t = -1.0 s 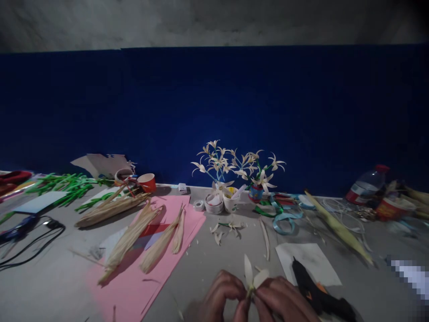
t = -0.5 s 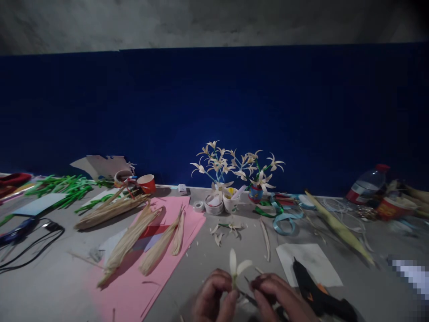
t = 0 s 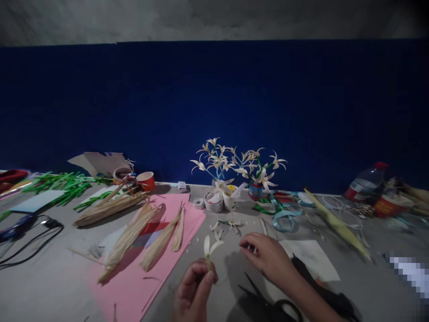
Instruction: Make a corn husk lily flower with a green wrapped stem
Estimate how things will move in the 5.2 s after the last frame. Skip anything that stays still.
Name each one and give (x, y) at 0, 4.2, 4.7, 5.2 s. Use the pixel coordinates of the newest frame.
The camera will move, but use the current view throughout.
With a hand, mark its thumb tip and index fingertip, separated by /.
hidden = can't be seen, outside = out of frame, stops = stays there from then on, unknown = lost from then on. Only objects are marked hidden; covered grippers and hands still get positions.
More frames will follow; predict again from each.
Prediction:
corn husk lily flower: (208, 253) (247, 269) (234, 261) (223, 253)
left hand: (211, 270)/(209, 280) (243, 285)/(243, 294) unknown

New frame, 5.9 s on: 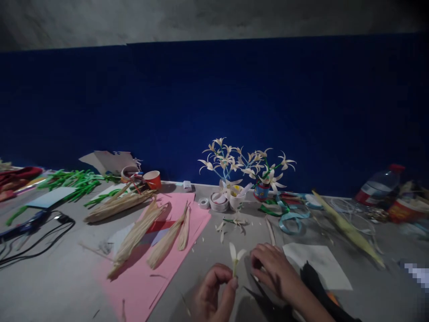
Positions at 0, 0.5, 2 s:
corn husk lily flower: (235, 260) (252, 262) (262, 272)
small corn husk petal: (253, 271) (269, 270) (279, 287)
left hand: (235, 278)/(232, 287) (251, 278)/(248, 289) (261, 290)/(257, 300)
right hand: (256, 270)/(253, 270) (273, 274)/(277, 282) (278, 278)/(275, 283)

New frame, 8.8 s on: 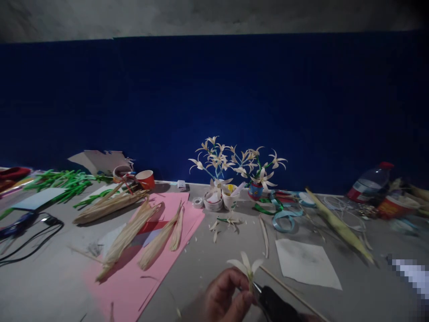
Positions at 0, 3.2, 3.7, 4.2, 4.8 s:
corn husk lily flower: hidden hidden hidden (201, 257) (238, 269)
small corn husk petal: hidden hidden (218, 234) (224, 247) (256, 277)

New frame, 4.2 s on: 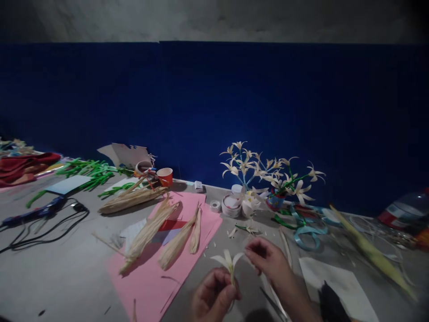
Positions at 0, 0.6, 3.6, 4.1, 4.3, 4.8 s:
corn husk lily flower: (231, 267) (276, 287) hidden hidden (255, 264) (284, 280)
small corn husk petal: (247, 258) (301, 301) hidden hidden hidden hidden
small corn husk petal: hidden hidden (231, 233) (257, 252) (282, 278) (302, 302)
left hand: (234, 286)/(232, 295) (280, 317)/(272, 321) unknown
right hand: (243, 247)/(246, 253) (292, 295)/(297, 302) (232, 235)/(235, 230) (246, 249)/(250, 257) (275, 276)/(275, 283) (304, 302)/(307, 318)

